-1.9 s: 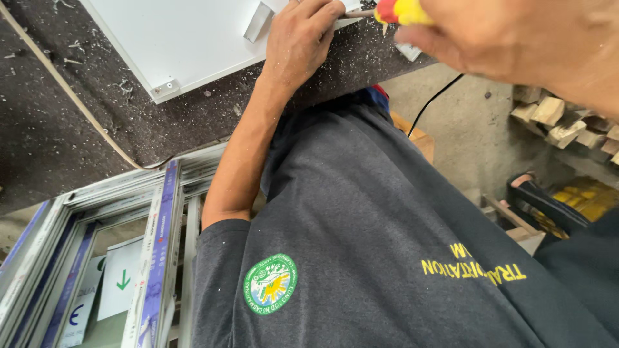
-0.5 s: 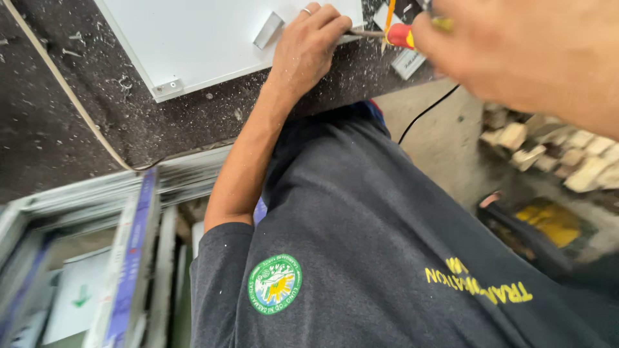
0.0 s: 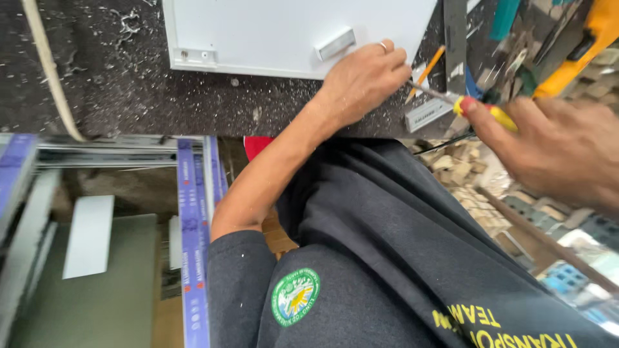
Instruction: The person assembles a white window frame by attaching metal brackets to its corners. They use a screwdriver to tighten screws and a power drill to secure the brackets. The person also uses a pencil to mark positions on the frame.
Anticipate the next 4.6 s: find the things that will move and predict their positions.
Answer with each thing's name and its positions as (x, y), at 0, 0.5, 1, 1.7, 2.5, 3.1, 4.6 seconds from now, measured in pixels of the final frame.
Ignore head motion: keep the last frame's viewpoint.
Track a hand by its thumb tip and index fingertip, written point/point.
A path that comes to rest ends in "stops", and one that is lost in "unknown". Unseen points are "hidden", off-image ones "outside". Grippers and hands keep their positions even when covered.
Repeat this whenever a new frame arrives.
red and yellow screwdriver: (471, 107) (483, 105) (498, 91) (503, 111) (476, 114) (472, 113) (478, 138)
left hand: (391, 79)/(394, 77) (389, 73)/(395, 69) (396, 70)/(397, 70) (399, 71)/(397, 71) (381, 78)/(401, 67) (382, 81)/(397, 72) (379, 94)/(395, 84)
right hand: (503, 141)/(475, 103) (496, 135)/(488, 92) (518, 101)/(508, 83) (517, 119)/(511, 84) (499, 144)/(485, 113) (499, 124)/(498, 95) (459, 156)/(464, 134)

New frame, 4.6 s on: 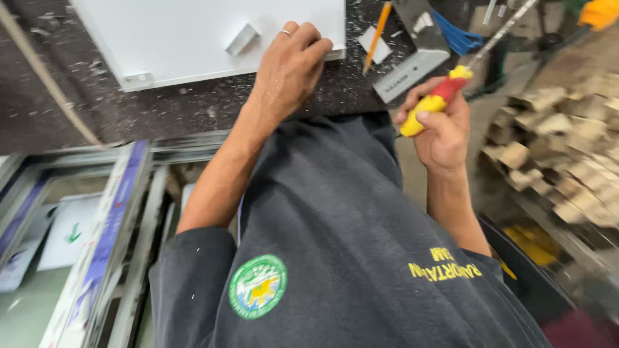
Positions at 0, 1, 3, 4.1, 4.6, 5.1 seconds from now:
red and yellow screwdriver: (447, 89) (431, 91) (393, 51) (386, 79) (394, 74) (402, 67)
small aluminium channel bracket: (242, 40) (357, 54) (362, 58) hidden hidden hidden
left hand: (320, 63)/(328, 49) (345, 62)/(352, 44) (345, 49)/(348, 51) unknown
right hand: (424, 115)/(430, 88) (423, 95)/(436, 85) (374, 62)/(380, 52) (371, 57)/(376, 59) unknown

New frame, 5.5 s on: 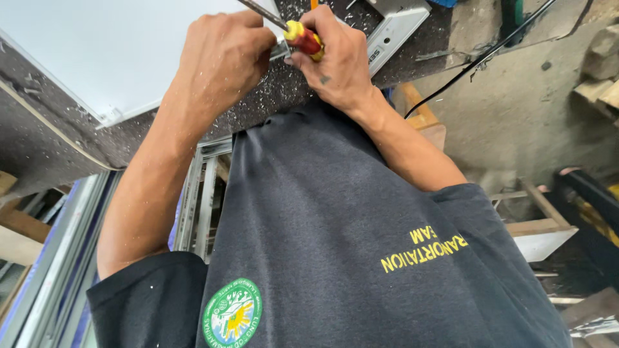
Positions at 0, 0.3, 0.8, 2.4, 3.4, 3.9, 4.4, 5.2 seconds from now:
red and yellow screwdriver: (304, 40) (310, 48) (326, 46) outside stops
small aluminium channel bracket: (280, 47) (280, 47) (285, 54) (279, 45) (268, 54) (275, 41) hidden hidden
left hand: (262, 48)/(264, 48) (264, 52)/(261, 50) (270, 56)/(266, 53) (260, 40)/(266, 40) (252, 48)/(255, 51) (255, 35)/(259, 33) (262, 38)/(262, 28) (263, 42)/(262, 32)
right hand: (286, 53)/(305, 28) (288, 54)/(303, 30) (290, 52)/(307, 35) outside outside (419, 34)/(423, 25) (439, 22)/(437, 15) (442, 14)/(438, 7)

